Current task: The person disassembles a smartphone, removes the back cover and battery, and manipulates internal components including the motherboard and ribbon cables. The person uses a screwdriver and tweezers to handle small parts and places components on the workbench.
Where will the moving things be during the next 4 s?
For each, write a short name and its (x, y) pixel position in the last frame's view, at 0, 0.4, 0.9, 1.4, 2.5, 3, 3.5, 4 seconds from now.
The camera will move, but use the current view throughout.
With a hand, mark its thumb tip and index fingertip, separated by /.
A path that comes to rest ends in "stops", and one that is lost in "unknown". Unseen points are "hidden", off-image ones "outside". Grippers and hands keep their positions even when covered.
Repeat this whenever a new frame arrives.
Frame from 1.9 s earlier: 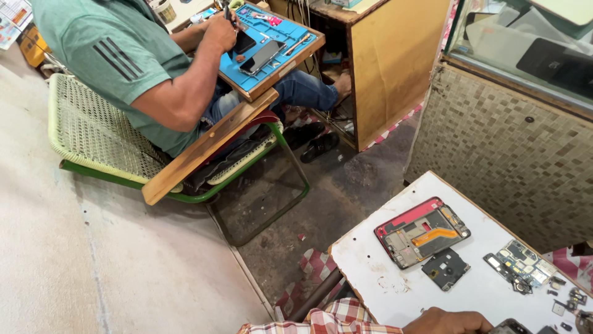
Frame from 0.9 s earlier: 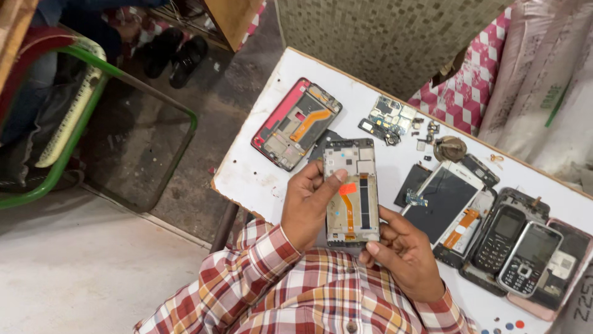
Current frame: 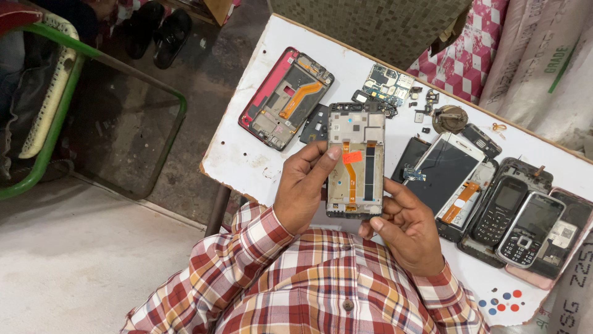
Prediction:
phone display frame with orange sticker: (356, 161) (386, 150) (385, 151) (387, 151) (379, 153) stops
left hand: (335, 153)/(348, 151) (359, 198)/(360, 151) (362, 200)/(364, 167) (358, 194)/(363, 159) (342, 173)/(359, 179) (345, 174)/(361, 171) (362, 206)/(361, 164) (359, 202)/(359, 161)
right hand: (376, 218)/(374, 178) (387, 215)/(395, 174) (384, 215)/(396, 176) (392, 214)/(400, 172) (394, 216)/(395, 178) (389, 217)/(394, 178) (386, 214)/(394, 178) (395, 213)/(392, 178)

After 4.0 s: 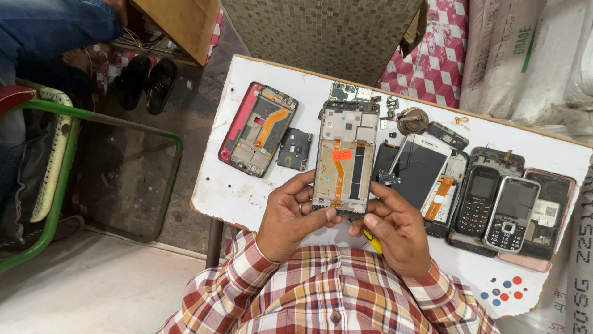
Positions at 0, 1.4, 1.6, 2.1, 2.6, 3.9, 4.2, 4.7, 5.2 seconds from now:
phone display frame with orange sticker: (346, 159) (364, 173) (355, 184) (338, 196) stops
left hand: (331, 211)/(328, 171) (335, 216)/(340, 202) (329, 207)/(334, 190) (326, 199)/(331, 190) (327, 207)/(332, 184) (323, 207)/(323, 197) (325, 218)/(325, 206) (316, 203)/(318, 191) (319, 207)/(294, 152)
right hand: (371, 217)/(364, 182) (375, 210)/(368, 197) (369, 216)/(364, 202) (356, 228)/(351, 213) (364, 224)/(356, 210) stops

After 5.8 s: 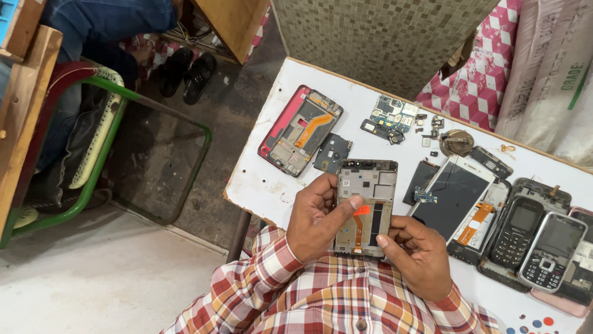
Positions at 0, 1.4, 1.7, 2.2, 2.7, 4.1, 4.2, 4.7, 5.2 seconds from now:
phone display frame with orange sticker: (364, 208) (369, 206) (368, 206) (367, 211) (365, 216) (355, 219) (355, 221) (359, 221) (374, 223)
left hand: (356, 200)/(356, 191) (340, 191)/(349, 172) (339, 191)/(347, 172) (341, 188)/(349, 168) (340, 179)/(350, 174) (347, 181)/(349, 176) (344, 181)/(347, 180) (337, 183)/(346, 175) (342, 198)/(349, 184)
right hand: (382, 240)/(378, 224) (388, 236)/(379, 222) (384, 240)/(379, 223) (387, 239)/(377, 226) (383, 246)/(375, 233) (380, 248)/(372, 234) (378, 249)/(370, 235) (389, 237)/(379, 225) (410, 230)/(395, 221)

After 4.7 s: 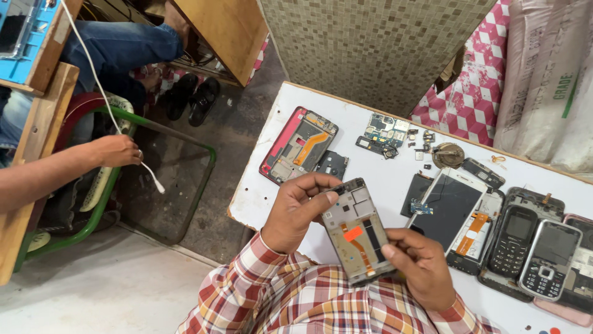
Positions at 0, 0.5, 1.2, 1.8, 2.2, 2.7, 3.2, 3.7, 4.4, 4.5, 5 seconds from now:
phone display frame with orange sticker: (357, 232) (371, 233) (370, 232) (375, 224) (347, 213) (366, 220) (337, 179) (335, 159) (343, 167) (346, 168) (343, 163)
yellow and black screwdriver: hidden hidden (410, 274) (401, 268) (394, 262) (395, 260) (397, 259) (397, 259) (398, 259) (400, 262) (407, 268)
left hand: (333, 196)/(342, 188) (337, 209)/(344, 196) (333, 212)/(340, 200) (313, 180)/(368, 159) (294, 164)/(351, 151) (318, 182)/(368, 167) (319, 167)/(323, 148) (323, 154)/(320, 132) (350, 197)/(334, 149) (348, 199)/(334, 151) (344, 192)/(323, 149)
right hand: (388, 248)/(379, 236) (408, 240)/(394, 231) (410, 250)/(402, 234) (358, 265)/(370, 247) (368, 261)/(375, 234) (398, 256)/(396, 228) (369, 260)/(373, 229) (369, 253)/(367, 236) (371, 258)/(370, 240) (370, 258)/(371, 240) (395, 274)/(382, 241)

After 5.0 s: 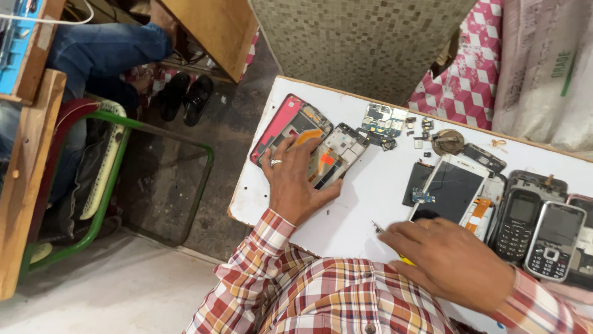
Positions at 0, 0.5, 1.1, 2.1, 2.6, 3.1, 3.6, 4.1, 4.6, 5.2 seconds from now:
black plastic motherboard cover: hidden (345, 173) (378, 171) (371, 177) (371, 177) (371, 177) (376, 172) (368, 166) (338, 86) (342, 100)
metal tweezers: hidden hidden hidden (432, 267) (408, 248) (416, 256) stops
narrow black speaker module: (375, 139) (375, 139) (375, 139) (373, 144) (377, 139) (396, 116) (390, 114) stops
left hand: (339, 186)/(316, 142) (335, 174)/(321, 157) (289, 133)/(279, 120) (349, 156)/(362, 138) (357, 144)/(360, 137) (375, 123)/(381, 105) (380, 193)/(374, 142) (368, 178)/(372, 141) (336, 85)/(346, 78) (337, 104)/(346, 79)
right hand: (394, 267)/(380, 234) (373, 210)/(349, 187) (344, 211)/(342, 176) (421, 263)/(427, 244) (408, 260)/(407, 249) (428, 275)/(424, 261) (435, 265)/(431, 254) stops

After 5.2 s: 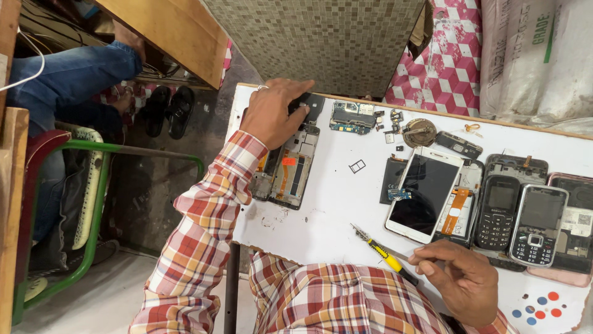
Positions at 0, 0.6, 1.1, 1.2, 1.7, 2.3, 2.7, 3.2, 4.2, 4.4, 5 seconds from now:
white and gold smartphone: (423, 195) (423, 195) (423, 195) (423, 195) (423, 195) (418, 189) (429, 195) (378, 182) (383, 201) (358, 195) (284, 193)
metal tweezers: (404, 257) (401, 257) (400, 254) (398, 253) (402, 252) (412, 260) (418, 265) (406, 261) hidden hidden (401, 262)
small SIM card tray: (357, 166) (361, 163) (383, 146) (379, 149) stops
left hand: (304, 110)/(310, 82) (356, 171)/(350, 168) (376, 155)/(371, 150) (366, 159)/(360, 154) (321, 227)/(312, 224) (424, 231)/(423, 142) (412, 236)/(431, 157) (351, 193)/(368, 174) (374, 244)/(368, 190) (360, 230)/(342, 168) (287, 192)/(289, 166)
right hand: (424, 264)/(420, 250) (417, 265)/(414, 251) (414, 262)/(411, 250) (412, 261)/(409, 249) (403, 269)/(403, 261) (428, 259)/(433, 251) (426, 261)/(432, 254) (426, 261)/(432, 254) (376, 250)/(379, 211) (374, 252)/(371, 222) (382, 271)/(395, 250)

